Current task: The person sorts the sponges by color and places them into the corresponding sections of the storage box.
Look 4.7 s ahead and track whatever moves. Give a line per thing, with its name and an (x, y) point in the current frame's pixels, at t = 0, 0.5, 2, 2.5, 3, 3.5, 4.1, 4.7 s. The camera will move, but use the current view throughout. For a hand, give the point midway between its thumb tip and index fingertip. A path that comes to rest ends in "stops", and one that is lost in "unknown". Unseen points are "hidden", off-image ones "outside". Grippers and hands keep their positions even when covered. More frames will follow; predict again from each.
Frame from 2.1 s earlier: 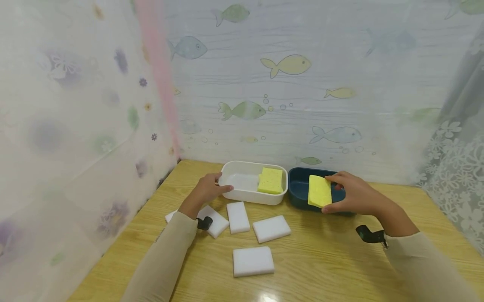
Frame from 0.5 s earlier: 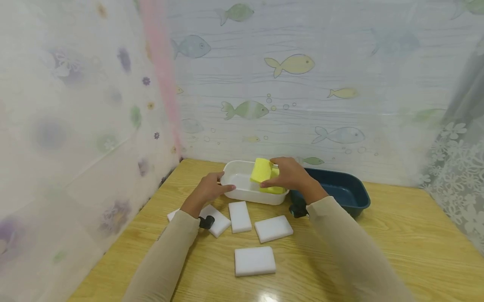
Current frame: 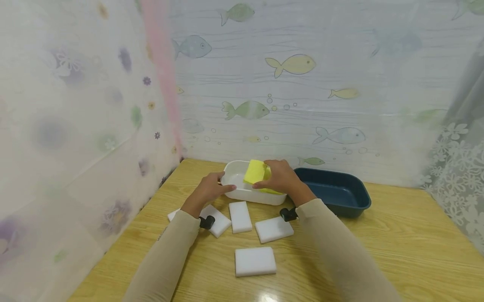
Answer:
yellow sponge: (255, 172) (251, 176) (248, 181) stops
left hand: (228, 179) (228, 179) (228, 179) (227, 180) (229, 180) (228, 179) (229, 179) (248, 186)
right hand: (257, 175) (253, 178) (257, 180) (275, 179) (304, 184) (341, 189) (352, 192) (352, 193)

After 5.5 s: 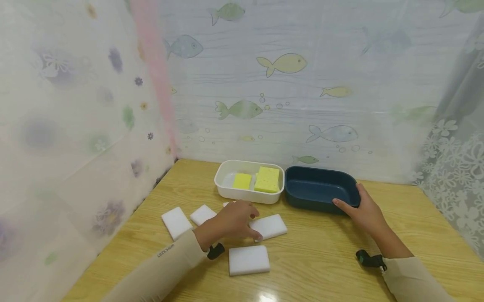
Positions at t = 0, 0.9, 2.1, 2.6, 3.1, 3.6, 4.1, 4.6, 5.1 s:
white sponge: (269, 226) (277, 217) (305, 181) (306, 190) (307, 192) stops
left hand: (258, 228) (267, 219) (293, 183) (297, 187) (298, 190) (299, 191) (296, 185) (285, 185) (266, 188)

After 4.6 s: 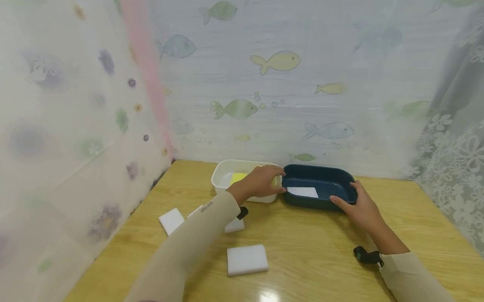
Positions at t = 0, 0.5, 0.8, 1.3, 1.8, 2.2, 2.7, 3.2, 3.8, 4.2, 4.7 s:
white sponge: (172, 221) (172, 221) (172, 221) (172, 221) (172, 221) (172, 221) (174, 226) (179, 222) (198, 214) (216, 204) (236, 190)
left hand: (282, 183) (263, 187) (244, 187) (202, 195) (175, 207) (168, 213) (168, 219) (170, 216) (186, 211) (203, 204) (223, 191)

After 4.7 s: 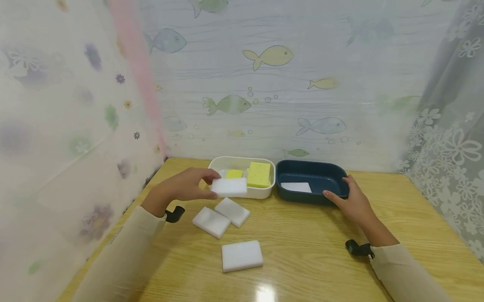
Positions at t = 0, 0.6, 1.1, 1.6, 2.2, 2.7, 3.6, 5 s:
white sponge: (229, 187) (255, 177) (274, 174) (291, 174) (299, 181) (300, 183) (297, 186) (297, 186)
left hand: (217, 188) (242, 181) (261, 178) (279, 176) (286, 182) (285, 186) (285, 182) (235, 186)

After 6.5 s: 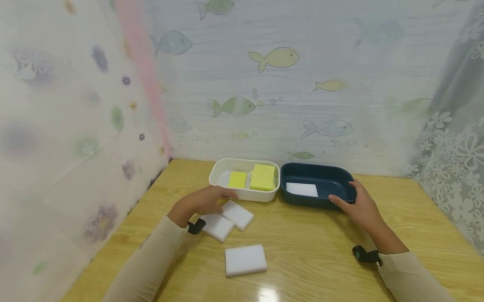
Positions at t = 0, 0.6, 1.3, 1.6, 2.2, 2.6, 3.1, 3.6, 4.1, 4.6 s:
white sponge: (237, 215) (239, 213) (244, 214) (246, 213) (252, 207) (257, 200) (272, 187) (288, 181) (297, 180) (303, 182)
left hand: (227, 205) (226, 207) (232, 212) (233, 211) (238, 204) (242, 196) (258, 180) (271, 174) (281, 173) (289, 174)

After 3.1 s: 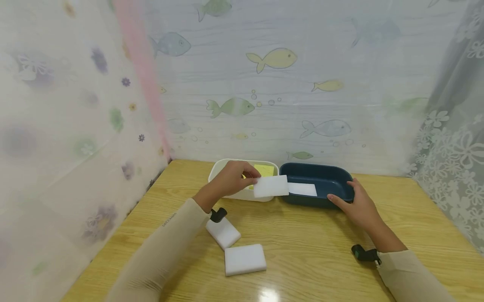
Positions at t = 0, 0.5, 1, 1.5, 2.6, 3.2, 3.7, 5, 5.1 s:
white sponge: (271, 186) (286, 180) (295, 179) (301, 181) stops
left hand: (257, 180) (270, 174) (280, 172) (287, 173) (286, 177) (274, 179) (256, 190) (256, 242) (257, 242)

